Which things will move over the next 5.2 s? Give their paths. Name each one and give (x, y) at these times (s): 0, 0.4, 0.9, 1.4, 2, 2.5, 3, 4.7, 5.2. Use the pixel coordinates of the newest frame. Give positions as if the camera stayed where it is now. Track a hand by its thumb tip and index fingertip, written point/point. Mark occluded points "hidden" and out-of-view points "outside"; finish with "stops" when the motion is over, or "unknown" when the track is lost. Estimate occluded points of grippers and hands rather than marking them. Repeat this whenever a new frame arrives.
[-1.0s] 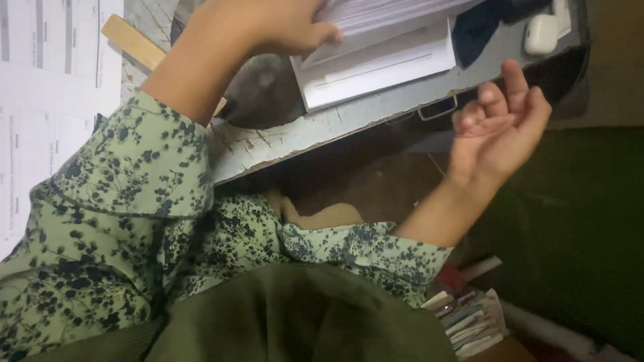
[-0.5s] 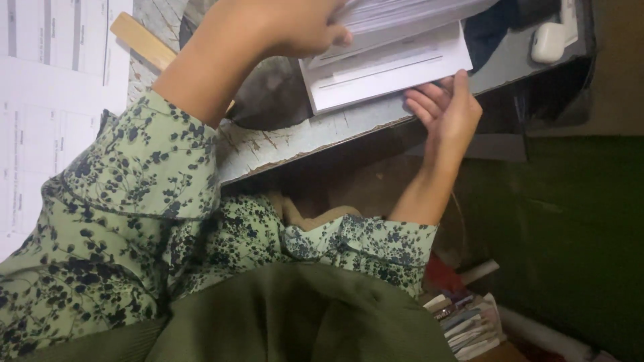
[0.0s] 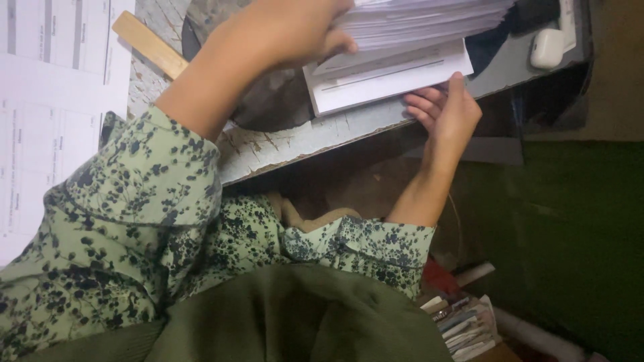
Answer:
thick stack of printed papers: (390, 48) (396, 46) (398, 44) (396, 41) (393, 37) (388, 27) (386, 20) outside outside
left hand: (350, 47)/(337, 31) (343, 40)/(334, 40) (342, 36)/(331, 32) (337, 30)/(329, 32) (344, 32)/(326, 28) (359, 52)/(335, 39) (360, 121)/(346, 83) (70, 243)/(68, 185) outside
right hand: (455, 75)/(437, 86) (472, 78)/(437, 82) (478, 76)/(443, 85) (480, 75)/(442, 82) (481, 74)/(441, 76) (487, 75)/(445, 79) (488, 71)/(443, 70) (426, 54)/(440, 55) (198, 90)/(183, 58)

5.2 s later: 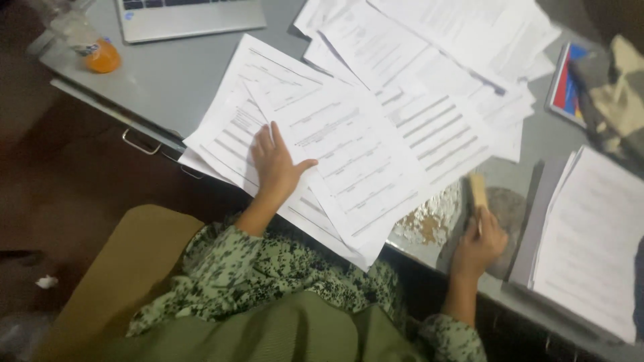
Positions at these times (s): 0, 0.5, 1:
flat wooden stick: (480, 201) (506, 227) (506, 227)
left hand: (317, 166)/(273, 124) (313, 136)/(264, 111) (340, 141)/(333, 144)
right hand: (472, 221)/(484, 207) (414, 221)/(418, 200) (432, 235)/(446, 203)

